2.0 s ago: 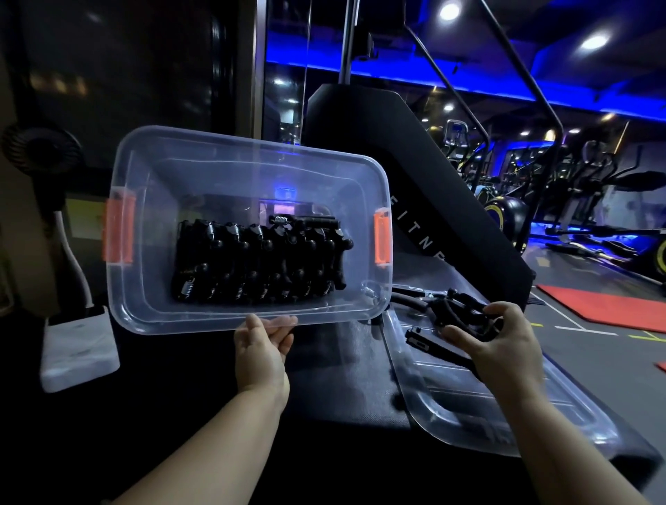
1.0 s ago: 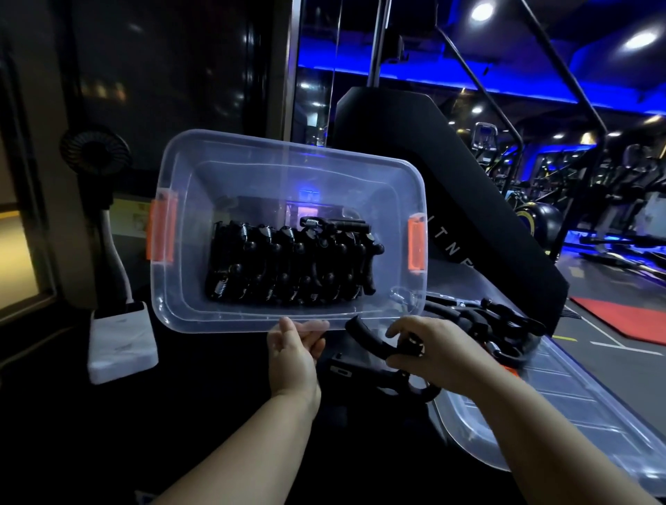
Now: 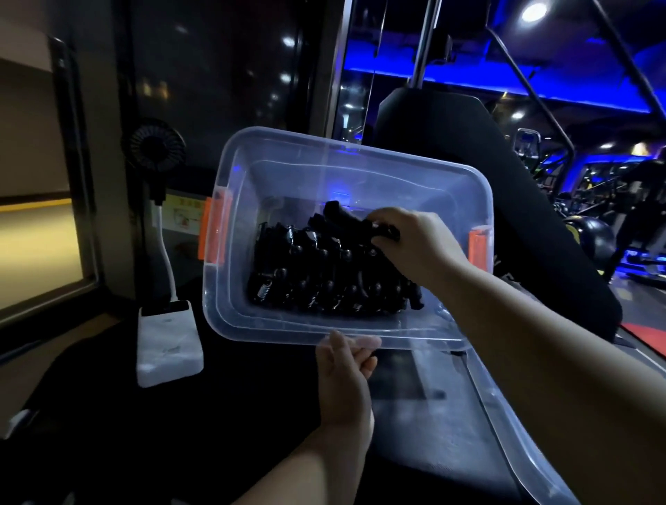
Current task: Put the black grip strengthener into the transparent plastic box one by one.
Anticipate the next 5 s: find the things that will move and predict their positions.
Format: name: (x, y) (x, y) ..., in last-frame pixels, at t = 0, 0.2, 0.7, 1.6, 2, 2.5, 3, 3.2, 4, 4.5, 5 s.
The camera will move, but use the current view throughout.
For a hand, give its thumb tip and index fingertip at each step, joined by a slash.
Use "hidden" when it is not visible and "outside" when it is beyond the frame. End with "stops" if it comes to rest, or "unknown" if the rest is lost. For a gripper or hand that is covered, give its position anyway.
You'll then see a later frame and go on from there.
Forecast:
black grip strengthener: (356, 226) (322, 212) (297, 219) (304, 221) stops
black grip strengthener: hidden hidden hidden hidden hidden (495, 325) (477, 323) (477, 325) (488, 351) (485, 386) (494, 355)
right hand: (376, 238)/(367, 218) (341, 219)/(333, 204) (308, 219)/(310, 215) (343, 235)/(351, 213) (495, 276)/(491, 273) (499, 333)/(500, 330) (458, 331)/(468, 316) (458, 332)/(471, 321) (472, 377)/(476, 347) (498, 427)/(480, 381) (490, 371)/(496, 361)

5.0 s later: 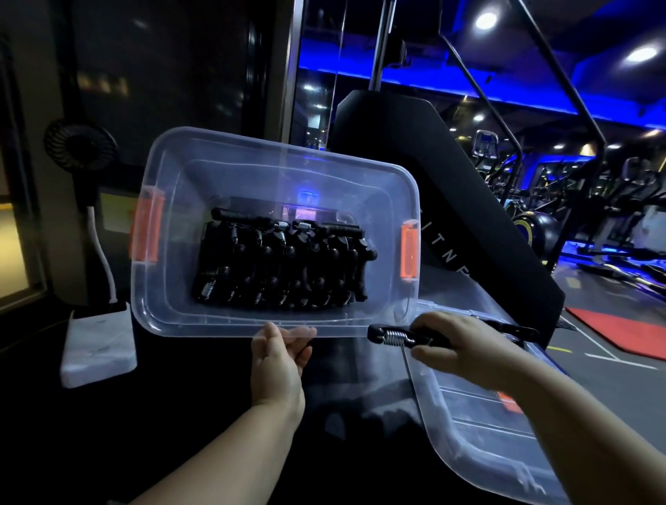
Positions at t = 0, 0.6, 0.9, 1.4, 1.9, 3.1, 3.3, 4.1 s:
black grip strengthener: (411, 336) (349, 231) (328, 216) (319, 218) (315, 218) (325, 219) stops
black grip strengthener: hidden hidden hidden hidden hidden (498, 326) (495, 328) (491, 308)
right hand: (409, 352)/(416, 343) (339, 238)/(346, 229) (320, 221)/(330, 213) (309, 218)/(322, 214) (301, 209)/(326, 202) (493, 323)/(514, 314) (478, 321)/(497, 325) (478, 313)/(494, 321)

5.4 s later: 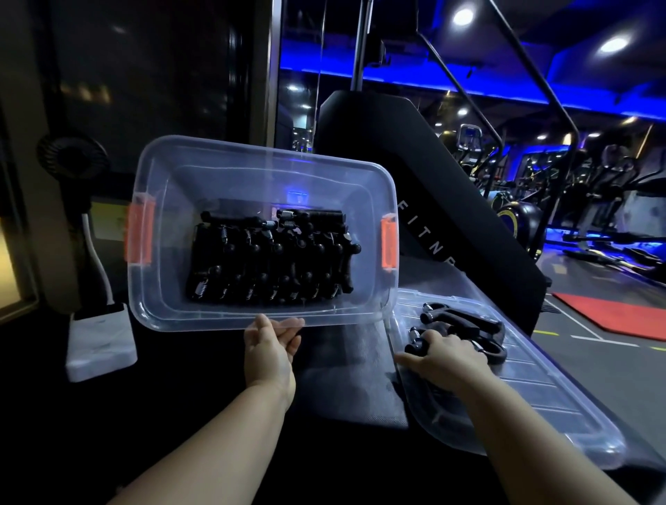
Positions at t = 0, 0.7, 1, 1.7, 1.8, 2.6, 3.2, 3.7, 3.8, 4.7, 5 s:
black grip strengthener: (432, 342) (414, 325) (386, 332) (391, 349) (392, 350) (317, 249) (264, 218) (228, 204) (226, 207) (236, 210) (236, 210)
left hand: (258, 315)/(275, 320) (257, 314)/(276, 320) (259, 315)/(276, 319) (258, 314)/(275, 319) (258, 314)/(275, 319) (266, 324)/(268, 322) (270, 306)/(270, 311) (273, 310)/(267, 311) (273, 310)/(265, 311) (267, 315)/(264, 311) (268, 309)/(267, 310)
right hand: (391, 354)/(419, 341) (383, 313)/(404, 263) (359, 323)/(386, 286) (388, 349)/(400, 327) (394, 352)/(392, 333) (323, 258)/(310, 242) (274, 221)/(264, 209) (243, 205)/(237, 198) (239, 207)/(237, 203) (281, 246)/(290, 237) (354, 269)/(362, 264)

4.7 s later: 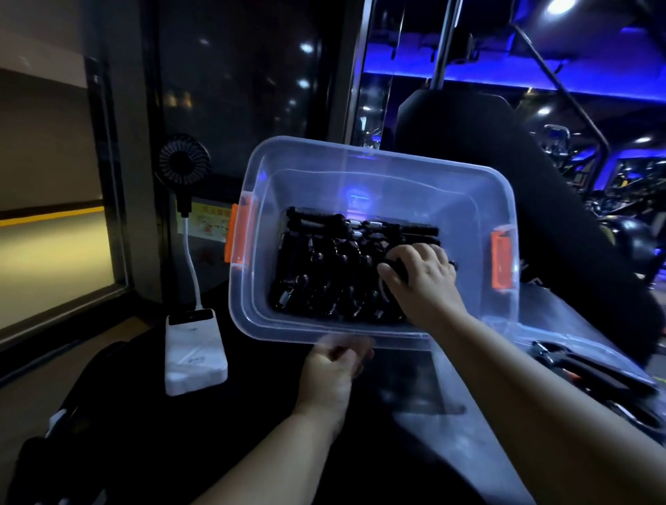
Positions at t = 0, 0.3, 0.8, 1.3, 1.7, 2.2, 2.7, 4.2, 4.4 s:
black grip strengthener: (591, 368) (591, 368) (574, 365) (566, 358) (565, 360) (570, 331) (559, 338) (404, 215) (396, 208)
right hand: (381, 266)/(388, 255) (470, 301)/(478, 295) (562, 372)/(581, 361) (531, 361)/(574, 360) (521, 359)/(567, 360) (554, 334)/(575, 321) (595, 321)/(564, 336) (404, 221)/(397, 210) (408, 218)/(390, 204)

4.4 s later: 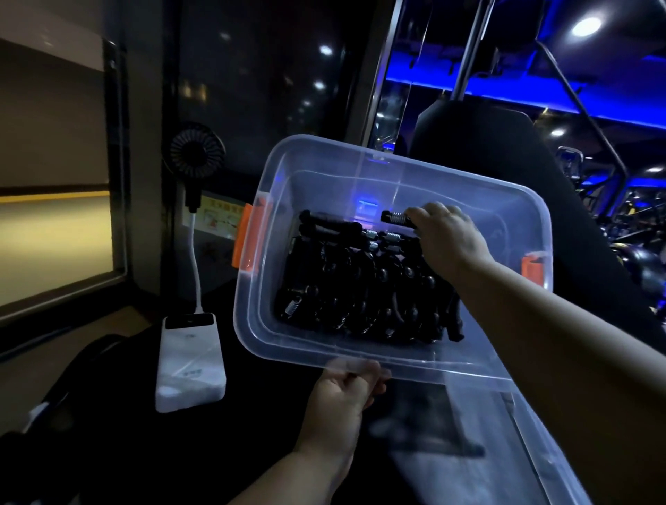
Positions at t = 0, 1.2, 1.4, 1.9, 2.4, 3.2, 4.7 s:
black grip strengthener: outside outside outside outside outside outside (385, 207)
right hand: (430, 233)/(412, 217) (406, 226)/(424, 217) (448, 250)/(458, 242) (606, 391)/(615, 396) (572, 427)/(583, 409) (630, 346)/(617, 350) (410, 221)/(407, 201)

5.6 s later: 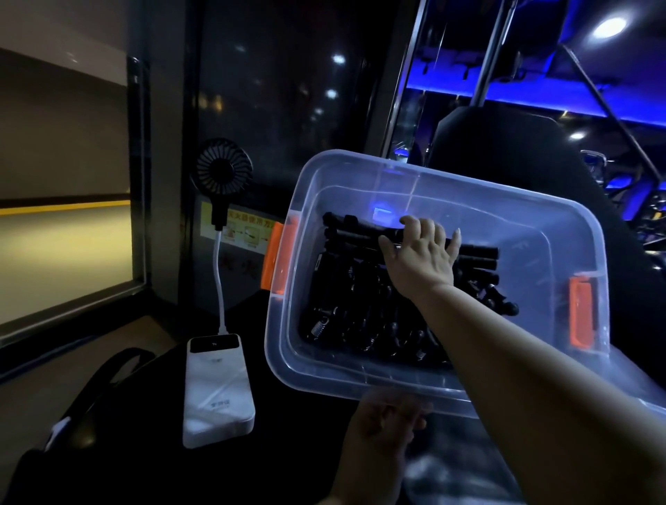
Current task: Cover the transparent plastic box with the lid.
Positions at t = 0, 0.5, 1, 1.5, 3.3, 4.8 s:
transparent plastic box with orange latches: (432, 289) (431, 287) (424, 284) (437, 281) (450, 278) (433, 285)
left hand: (420, 400)/(418, 407) (411, 394)/(415, 399) (411, 395)/(418, 400) (415, 372)/(421, 375) (344, 218)/(340, 229) unknown
right hand: (385, 236)/(404, 221) (510, 264)/(538, 239) (560, 338)/(566, 361) (573, 344)/(578, 360) (590, 276)/(594, 296) (539, 268)/(560, 290)

